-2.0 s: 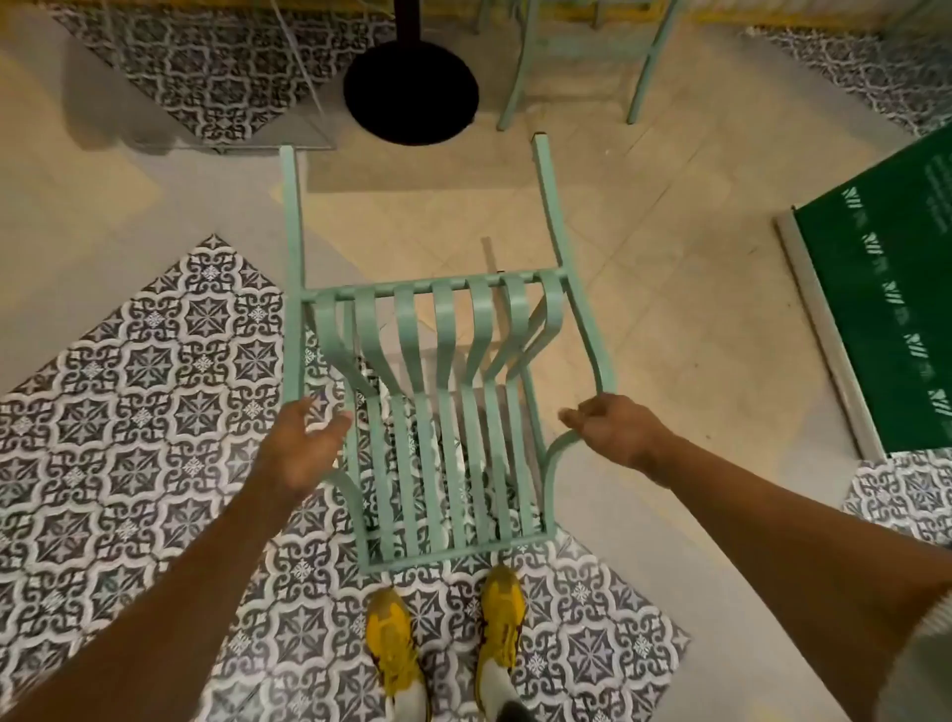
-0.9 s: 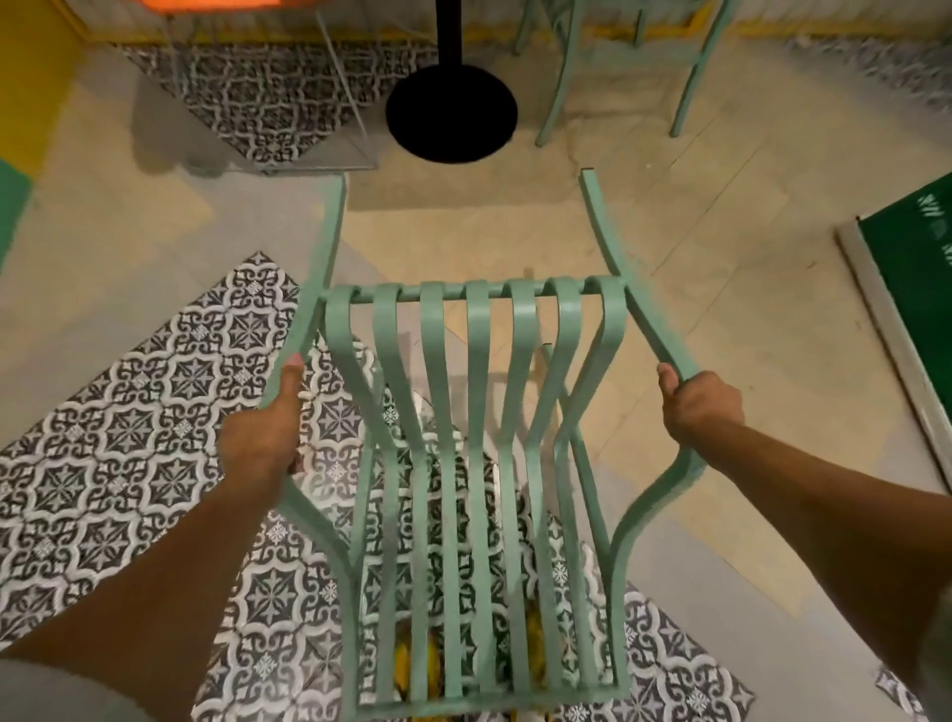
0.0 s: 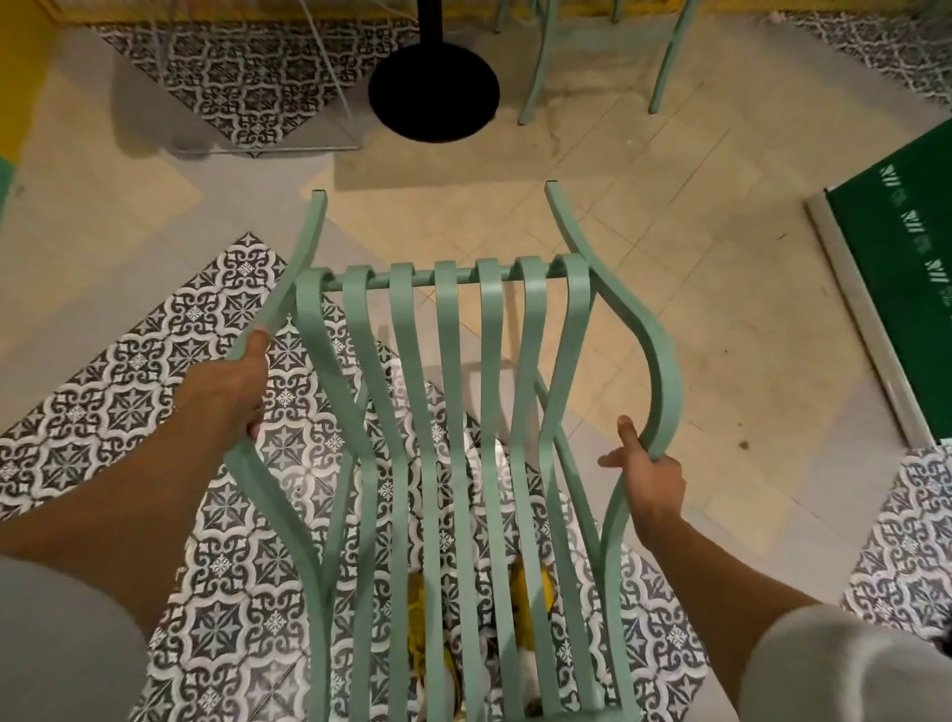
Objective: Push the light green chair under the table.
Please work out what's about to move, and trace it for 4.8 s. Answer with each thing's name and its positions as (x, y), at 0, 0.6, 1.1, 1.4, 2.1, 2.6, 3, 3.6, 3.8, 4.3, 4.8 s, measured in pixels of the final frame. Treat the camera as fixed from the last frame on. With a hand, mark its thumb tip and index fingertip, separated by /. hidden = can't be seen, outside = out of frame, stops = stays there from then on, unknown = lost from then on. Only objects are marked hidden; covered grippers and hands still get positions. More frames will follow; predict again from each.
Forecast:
light green slatted chair: (454, 454) (450, 445) (443, 482) (448, 490) (446, 480) (449, 464) (449, 488) (441, 491) (435, 505) (432, 598) (435, 540)
left hand: (261, 323)/(250, 393) (296, 421)/(295, 457) (259, 441)/(249, 463) (247, 417)/(246, 436) (288, 476)/(282, 513) (276, 470)/(259, 504) (276, 491)/(256, 521) (284, 501)/(252, 473) (307, 546)/(310, 535) outside (353, 710)/(373, 642)
right hand: (624, 424)/(604, 460) (627, 408)/(629, 423) (637, 398)/(632, 417) (609, 385)/(620, 401) (607, 462)/(619, 512) (617, 427)/(638, 454) (623, 455)/(645, 481) (602, 462)/(628, 440) (587, 503)/(593, 505) outside/(598, 691) (551, 677)/(588, 624)

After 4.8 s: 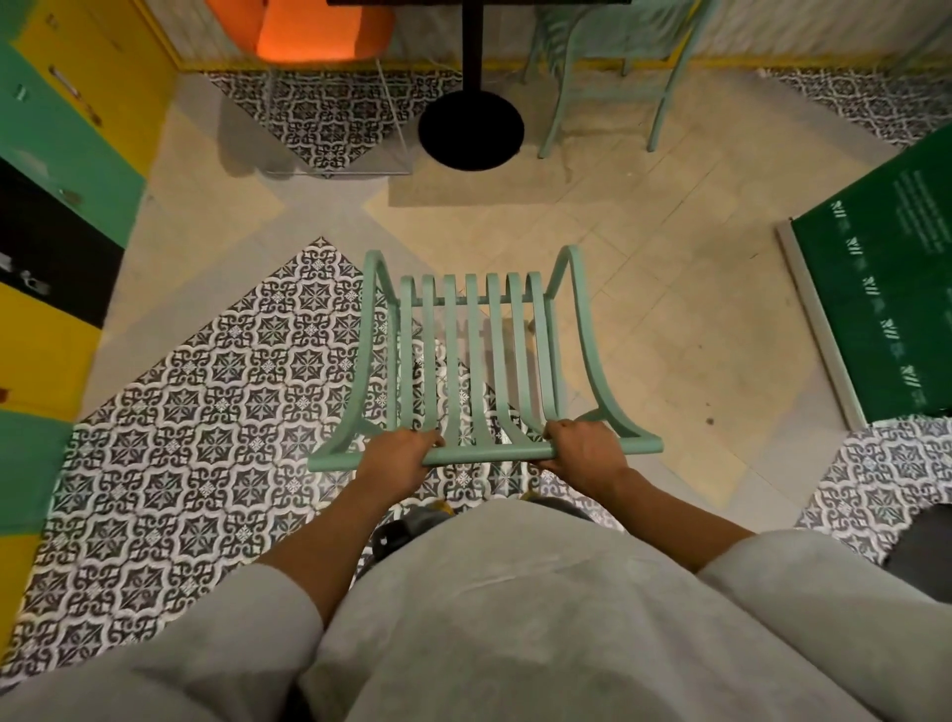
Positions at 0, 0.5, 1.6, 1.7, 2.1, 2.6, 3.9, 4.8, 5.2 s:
light green slatted chair: (476, 387) (472, 368) (481, 283) (479, 274) (466, 234) (462, 198) (474, 100) (482, 97) outside
left hand: (433, 460)/(442, 437) (422, 431)/(437, 410) (426, 324)/(437, 312) (422, 316)/(434, 303) (412, 263)/(422, 259) (405, 212)/(415, 211) (430, 98)/(438, 103) (467, 98)/(457, 101) (568, 50)/(526, 54)
right hand: (532, 456)/(553, 437) (527, 427)/(546, 412) (539, 315)/(541, 312) (537, 305)/(537, 302) (517, 251)/(519, 255) (509, 202)/(509, 203) (525, 85)/(521, 88) (523, 87)/(531, 88) (603, 58)/(612, 57)

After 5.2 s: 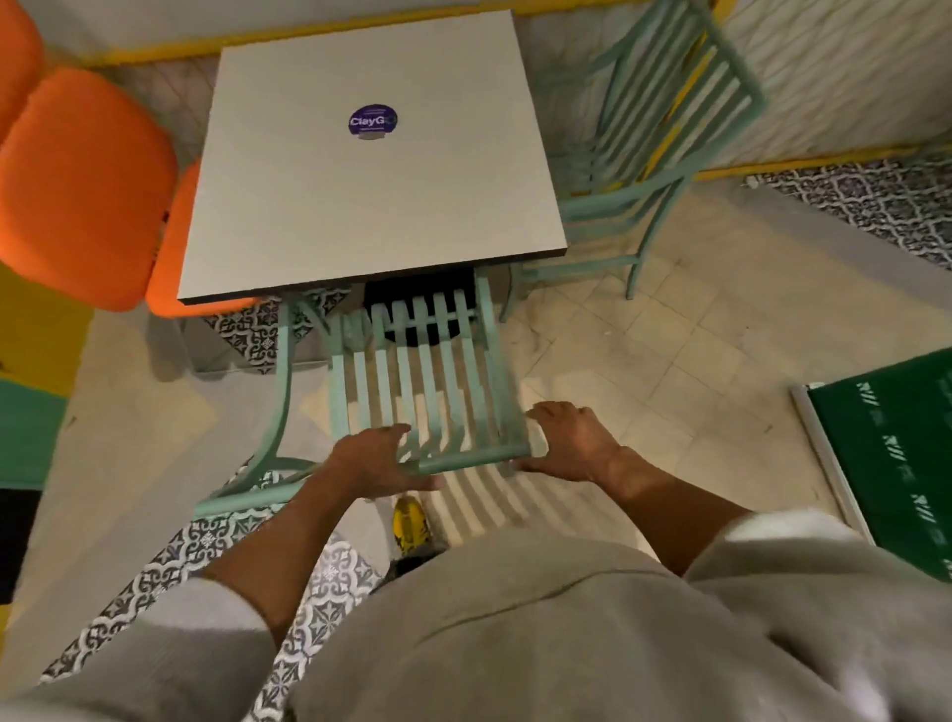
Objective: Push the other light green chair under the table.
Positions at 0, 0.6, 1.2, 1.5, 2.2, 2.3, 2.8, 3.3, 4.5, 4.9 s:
light green slatted chair: (625, 156) (625, 156) (625, 156) (625, 156) (625, 156) (625, 156) (625, 156) (616, 143) (586, 154) (581, 158)
left hand: (451, 481)/(411, 422) (708, 416)/(642, 356) (785, 267)/(719, 241) (793, 203)/(731, 189) (837, 82)/(771, 95) (826, 74)/(762, 91) (769, 41)/(720, 66) (743, 60)/(715, 87) (705, 88)/(682, 91) (702, 87)/(680, 92)
right hand: (508, 462)/(530, 414) (761, 431)/(788, 396) (849, 291)/(870, 266) (851, 208)/(864, 185) (876, 62)/(863, 44) (859, 49)/(843, 32) (775, 4)/outside (714, 12)/(685, 12) (685, 27)/(661, 36) (682, 28)/(660, 37)

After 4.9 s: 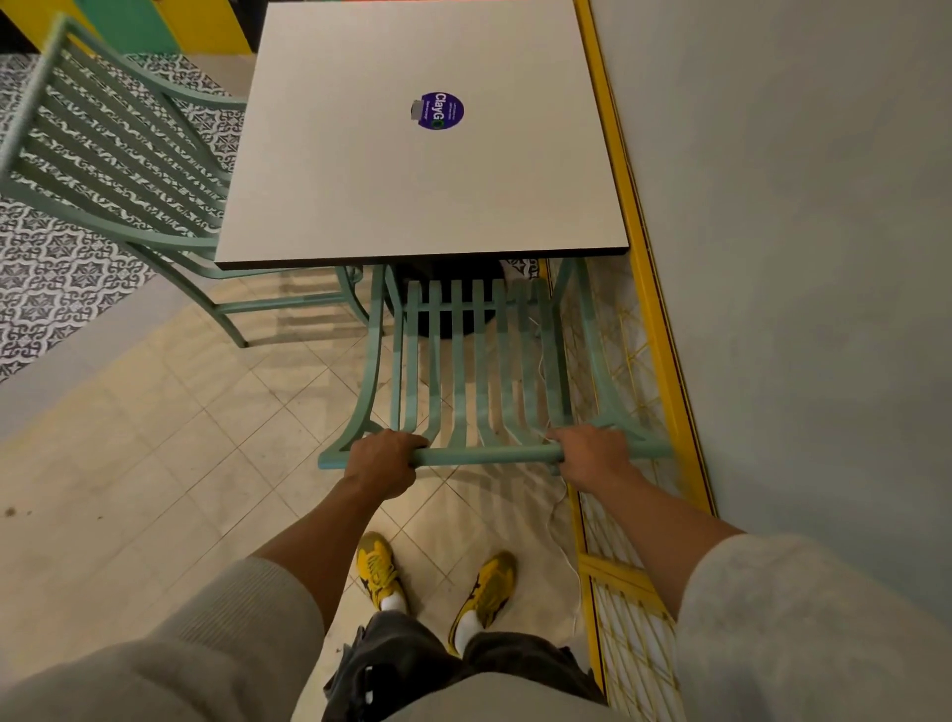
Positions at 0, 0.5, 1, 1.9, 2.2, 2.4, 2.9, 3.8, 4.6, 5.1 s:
light green slatted chair: (149, 191) (149, 191) (149, 191) (149, 191) (149, 191) (149, 191) (149, 191) (122, 133) (131, 112) (118, 110)
light green slatted chair: (483, 384) (485, 385) (484, 387) (387, 371) stops
left hand: (413, 458)/(424, 435) (412, 463)/(424, 439) (430, 473)/(423, 433) (77, 430)/(51, 364) outside outside outside outside (67, 55)/(88, 65) (69, 54)/(88, 74)
right hand: (548, 461)/(547, 433) (554, 461)/(558, 447) (539, 474)/(563, 444) (150, 377)/(207, 325) (24, 326)/(94, 282) outside/(65, 253) outside/(13, 158) outside/(56, 149) (33, 139)/(54, 152) (25, 148)/(45, 160)

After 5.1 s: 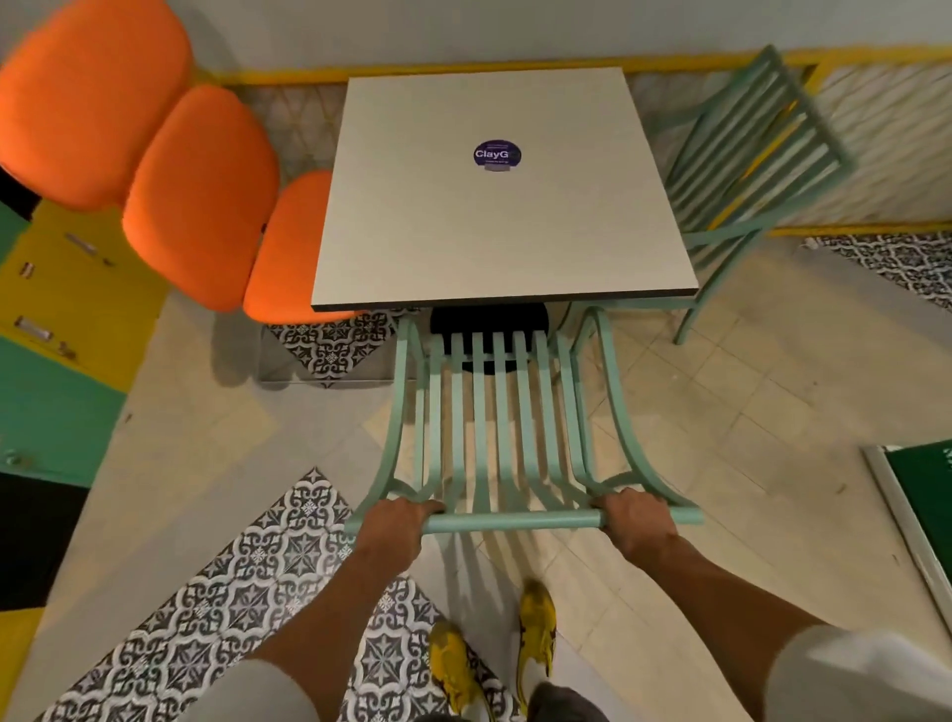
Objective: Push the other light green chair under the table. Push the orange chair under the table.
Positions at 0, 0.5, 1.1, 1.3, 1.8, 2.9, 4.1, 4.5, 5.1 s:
light green slatted chair: (498, 444) (500, 427) (500, 429) (500, 426) (150, 153) stops
orange padded chair: (223, 211) (223, 211) (223, 211) (223, 211) (223, 211) (223, 211) (187, 169) (206, 174) (195, 157)
left hand: (414, 518)/(444, 491) (417, 492)/(441, 471) (416, 498)/(438, 470) (447, 513)/(433, 466) (418, 486)/(375, 422) outside outside (13, 30)/(68, 3) (42, 25)/(103, 33)
right hand: (604, 512)/(601, 502) (596, 489)/(596, 478) (589, 494)/(589, 482) (573, 502)/(587, 479) (438, 462)/(473, 405) outside outside outside/(49, 69) (5, 48)/(56, 90)

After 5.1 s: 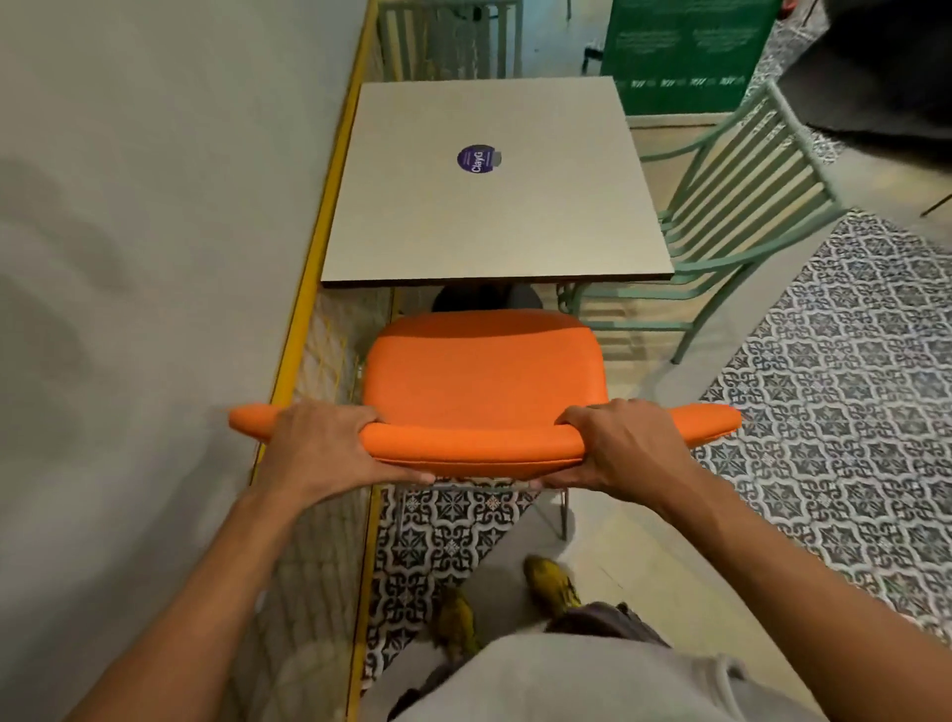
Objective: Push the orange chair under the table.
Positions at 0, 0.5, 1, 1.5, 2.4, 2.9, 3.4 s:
orange padded chair: (483, 417) (461, 454) (462, 432) (465, 424) (455, 419) (451, 426) (489, 424)
left hand: (428, 478)/(386, 436) (408, 549)/(353, 504) (412, 510)/(357, 471) (408, 481)/(342, 453) (401, 475)/(362, 423) (401, 475)/(361, 434) (520, 485)/(509, 383)
right hand: (530, 485)/(565, 430) (523, 540)/(551, 474) (529, 500)/(558, 450) (521, 477)/(560, 437) (509, 473)/(548, 427) (504, 476)/(551, 434) (617, 476)/(663, 387)

